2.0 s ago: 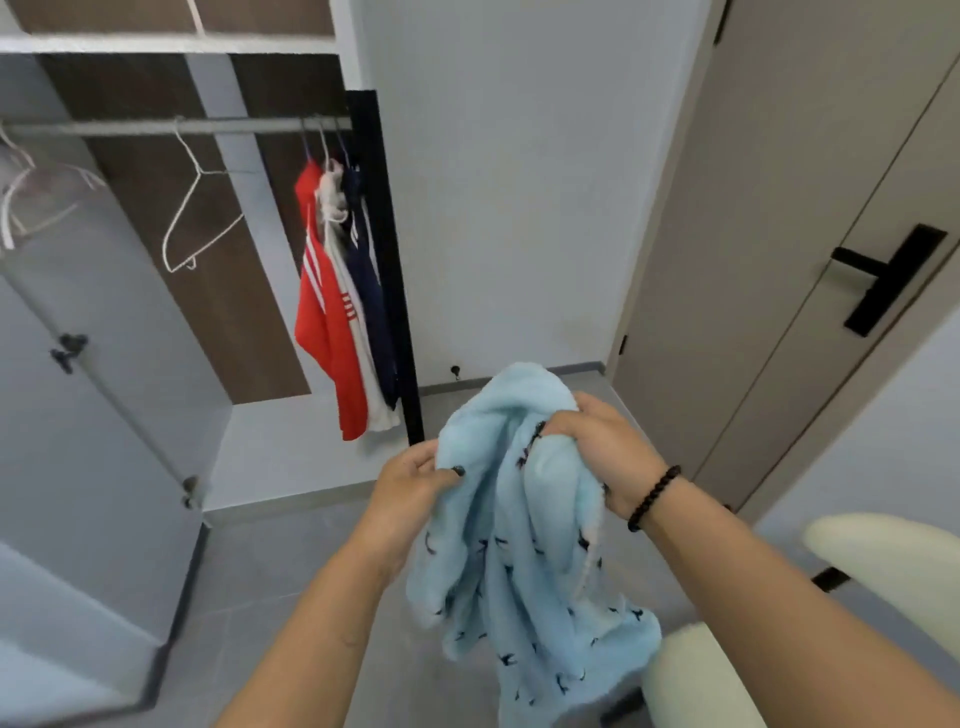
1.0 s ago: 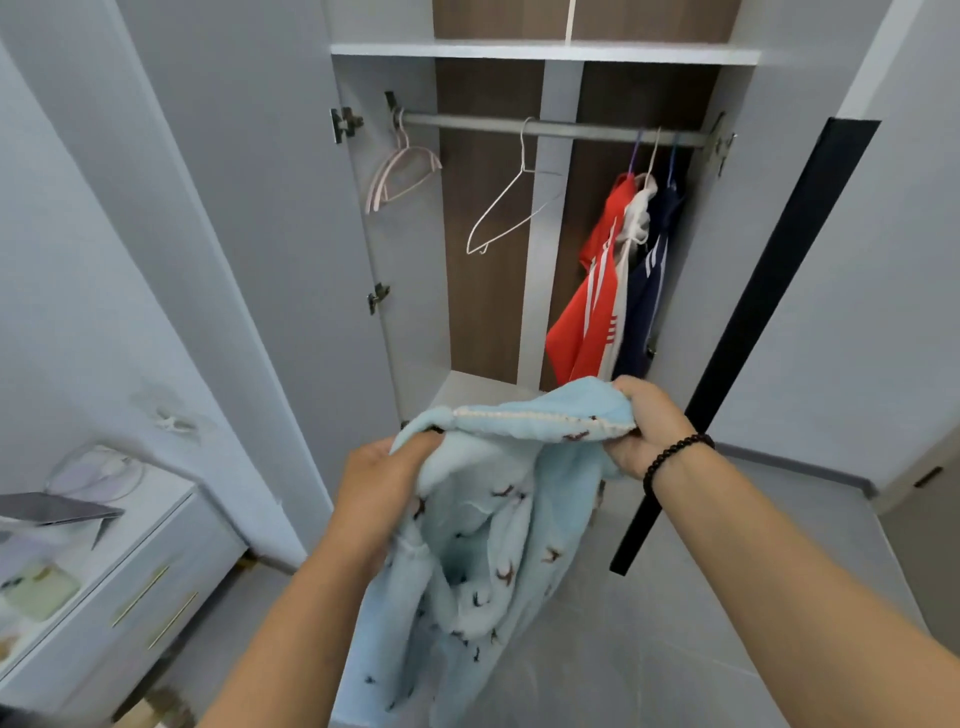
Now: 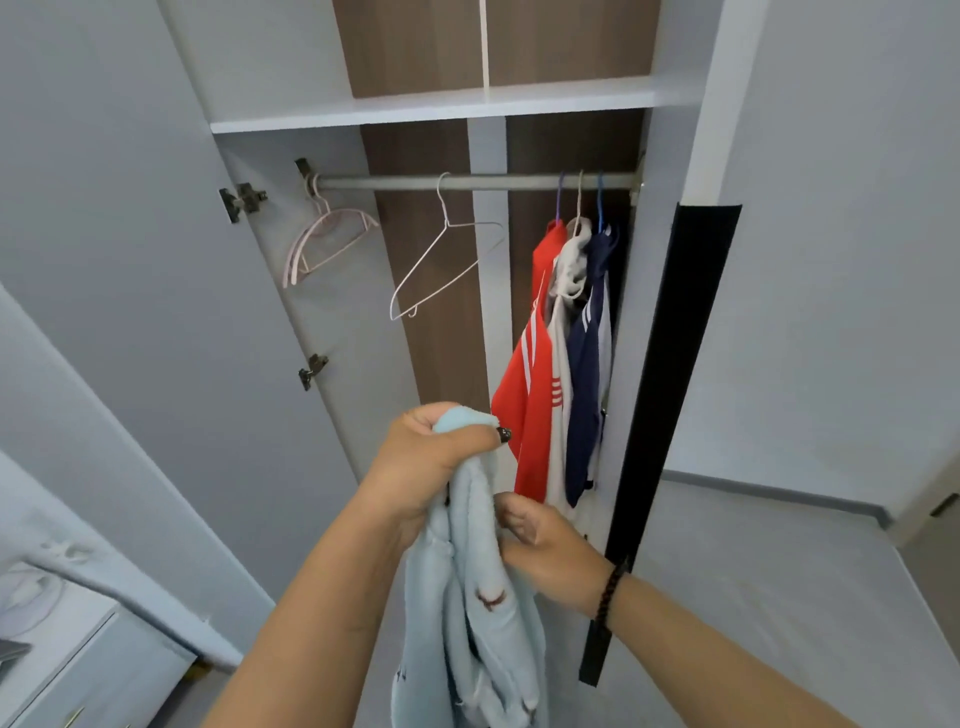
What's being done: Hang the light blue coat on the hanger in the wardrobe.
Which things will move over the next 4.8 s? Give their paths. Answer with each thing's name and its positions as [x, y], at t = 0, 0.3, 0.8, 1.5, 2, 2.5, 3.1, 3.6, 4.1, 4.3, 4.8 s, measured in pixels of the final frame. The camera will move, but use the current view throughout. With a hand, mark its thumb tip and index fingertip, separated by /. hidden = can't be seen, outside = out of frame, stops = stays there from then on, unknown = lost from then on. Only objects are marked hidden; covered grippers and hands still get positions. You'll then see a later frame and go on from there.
light blue fleece coat: [468, 578] [437, 494] [357, 400] [316, 338] [351, 298] [368, 279] [317, 310] [248, 376] [211, 372] [214, 380] [233, 400]
white wire hanger: [447, 242] [447, 242] [447, 242] [445, 242] [480, 284] [485, 278] [472, 278] [451, 341] [422, 374] [409, 386] [392, 361]
left hand: [506, 431]/[494, 434] [430, 382]/[396, 380] [342, 348]/[337, 334] [333, 270]/[324, 279] [341, 250]/[345, 254] [334, 230]/[338, 232] [292, 238]/[295, 243] [239, 278]/[243, 285] [203, 271]/[212, 289] [190, 268]/[202, 282] [267, 297]/[257, 315]
right hand: [476, 535]/[468, 510] [480, 433]/[477, 431] [368, 349]/[362, 343] [372, 294]/[362, 284] [430, 239]/[456, 239] [456, 215]/[451, 227] [424, 222]/[420, 236] [374, 289]/[357, 302] [348, 332]/[355, 352] [351, 351]/[347, 358] [323, 281]/[317, 323]

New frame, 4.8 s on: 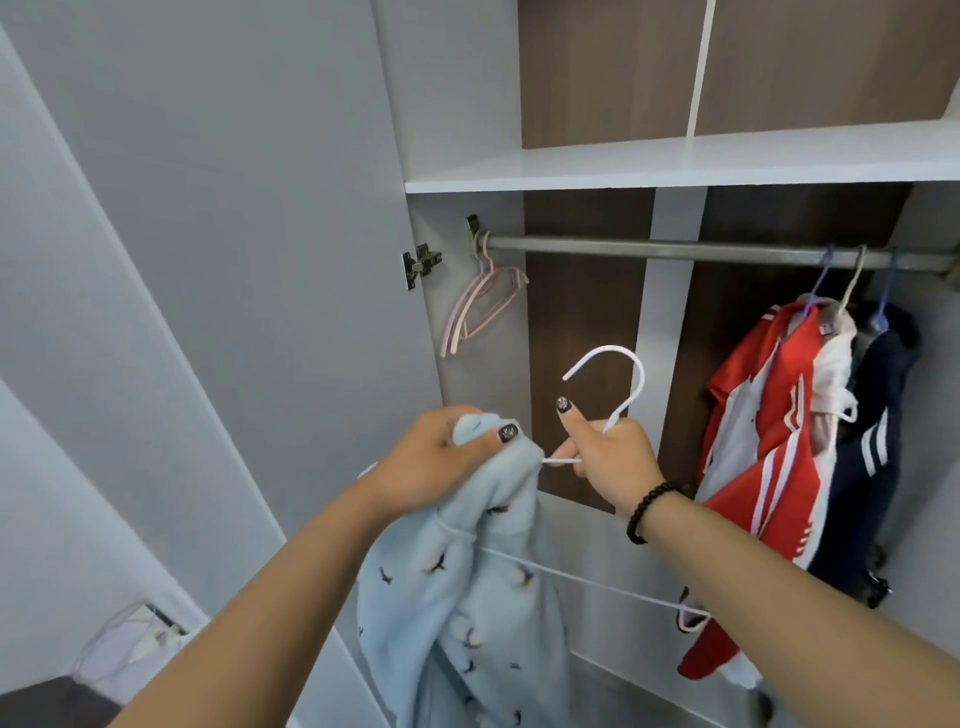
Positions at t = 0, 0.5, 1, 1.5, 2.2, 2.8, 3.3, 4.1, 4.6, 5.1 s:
light blue fleece coat: [462, 585] [486, 626] [400, 553] [306, 542] [342, 525] [489, 524] [537, 504] [543, 531] [551, 546] [546, 548]
white wire hanger: [593, 480] [631, 504] [473, 383] [380, 310] [408, 303] [448, 313] [471, 337] [507, 403] [518, 425] [526, 423]
left hand: [506, 427]/[491, 451] [550, 479]/[502, 484] [379, 359]/[345, 383] [278, 304]/[254, 349] [349, 331]/[307, 367] [383, 333]/[372, 360] [397, 363]/[397, 370] [444, 413]/[407, 443] [462, 448]/[410, 462] [466, 416]/[417, 442]
right hand: [563, 400]/[554, 458] [597, 420]/[602, 471] [682, 390]/[665, 393] [474, 438]/[458, 441] [407, 554]/[380, 522] [597, 457]/[610, 443] [739, 422]/[738, 420] [715, 400]/[728, 404] [733, 389]/[739, 384] [721, 407]/[737, 409]

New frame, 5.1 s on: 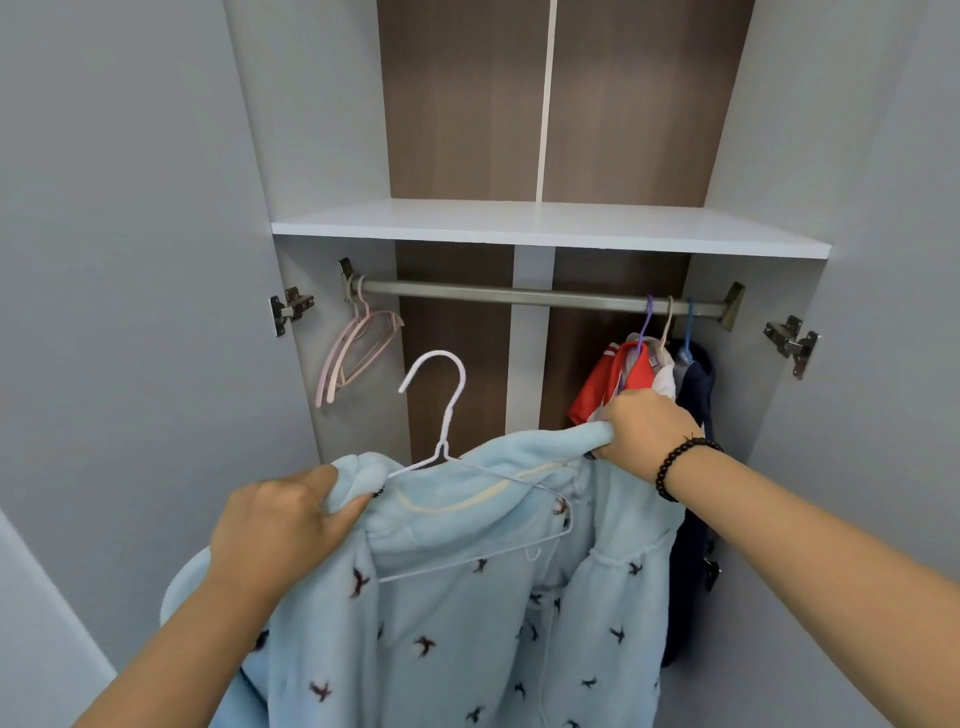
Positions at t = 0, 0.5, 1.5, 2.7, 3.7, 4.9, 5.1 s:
light blue fleece coat: [458, 600] [490, 580] [522, 554] [494, 553] [564, 450] [609, 437] [600, 437]
white wire hanger: [441, 474] [495, 444] [519, 427] [515, 421] [584, 360] [602, 355] [602, 355]
left hand: [367, 473]/[308, 510] [437, 482]/[397, 510] [458, 463]/[424, 490] [472, 473]/[475, 515] [528, 409]/[512, 419] [600, 430]/[593, 419] [584, 416]/[585, 400]
right hand: [594, 435]/[606, 435] [536, 421]/[545, 428] [537, 457]/[542, 440] [549, 451]/[549, 455] [592, 379]/[600, 389] [615, 389]/[626, 369] [615, 407]/[631, 375]

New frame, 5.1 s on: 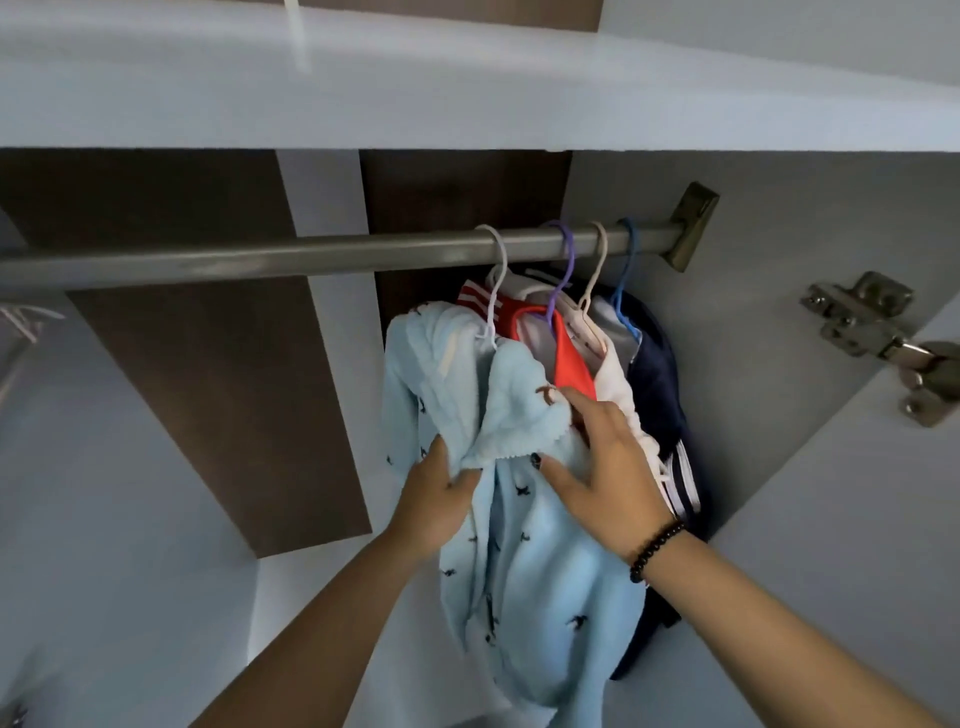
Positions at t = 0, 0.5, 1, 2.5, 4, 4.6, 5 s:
light blue fleece coat: [518, 510] [462, 577] [417, 664] [464, 540] [468, 524] [432, 520] [446, 521]
left hand: [476, 456]/[473, 426] [421, 493]/[434, 466] outside [387, 557]/[382, 567] [407, 430]/[392, 454] [400, 499]/[385, 505] [423, 501]/[419, 499]
right hand: [539, 460]/[555, 391] [335, 679]/[418, 585] [382, 664]/[385, 677] [418, 623]/[437, 625] [471, 504]/[465, 522] [441, 506]/[448, 490] [455, 500]/[465, 483]

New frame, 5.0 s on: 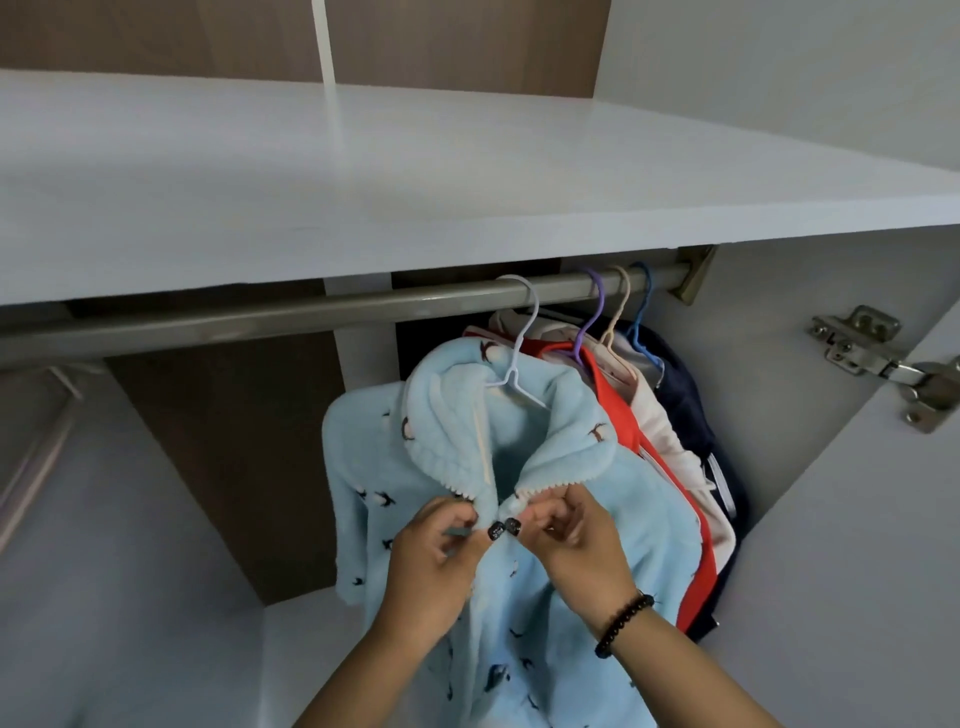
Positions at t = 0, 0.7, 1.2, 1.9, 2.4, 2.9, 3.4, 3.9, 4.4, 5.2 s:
light blue fleece coat: [510, 548] [517, 547] [507, 557] [518, 549] [506, 546] [507, 544] [508, 551] [518, 545] [526, 534] [527, 539]
left hand: [484, 530]/[484, 528] [495, 517]/[502, 504] [484, 508]/[496, 498] [496, 501]/[509, 499] [495, 484]/[506, 485] [484, 481]/[485, 483] [474, 501]/[480, 491] [483, 477]/[498, 463] [480, 475]/[499, 460] [518, 483]/[501, 468]
right hand: [514, 527]/[526, 510] [528, 512]/[529, 501] [503, 530]/[509, 503] [505, 514]/[506, 489] [518, 498]/[499, 471] [514, 492]/[519, 474] [509, 491]/[525, 485] [517, 479]/[524, 469] [512, 469]/[524, 462] [528, 454]/[542, 437]

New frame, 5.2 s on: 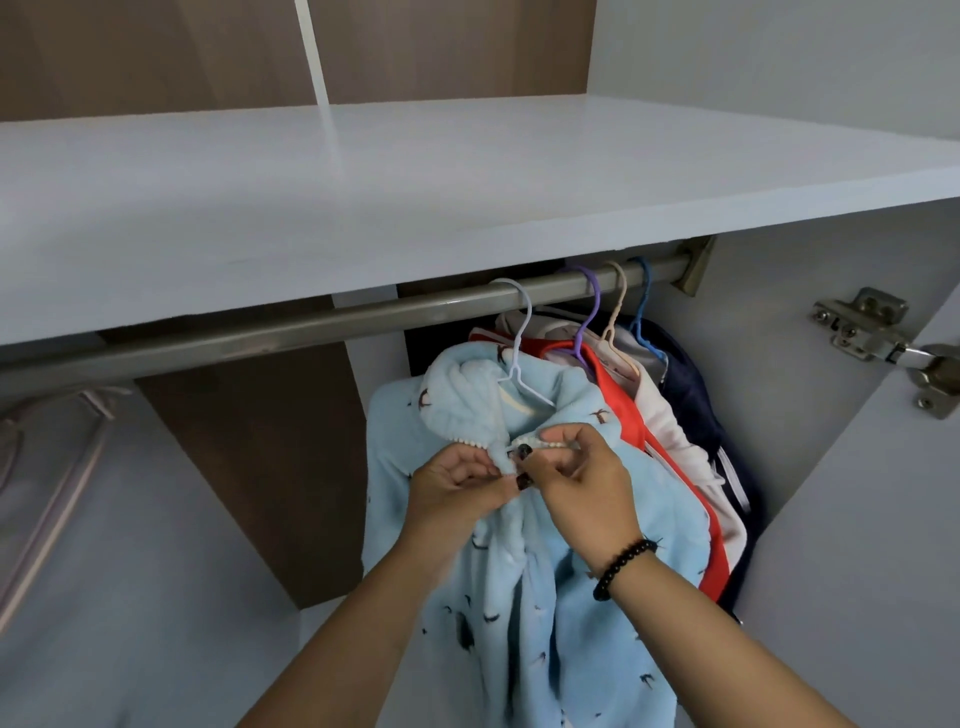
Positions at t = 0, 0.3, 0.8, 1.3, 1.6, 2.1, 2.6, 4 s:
light blue fleece coat: [528, 540] [535, 541] [523, 549] [522, 548] [526, 547] [522, 547] [531, 547] [494, 541]
left hand: [518, 485]/[500, 471] [527, 490]/[491, 461] [526, 501]/[500, 467] [508, 498]/[504, 476] [510, 500]/[514, 482] [524, 496]/[522, 489] [526, 478]/[529, 481] [487, 496]/[474, 458]
right hand: [526, 456]/[539, 439] [505, 461]/[533, 426] [521, 470]/[551, 447] [545, 487]/[537, 464] [535, 494]/[532, 473] [545, 489]/[536, 468] [522, 493]/[543, 460] [502, 494]/[521, 445]

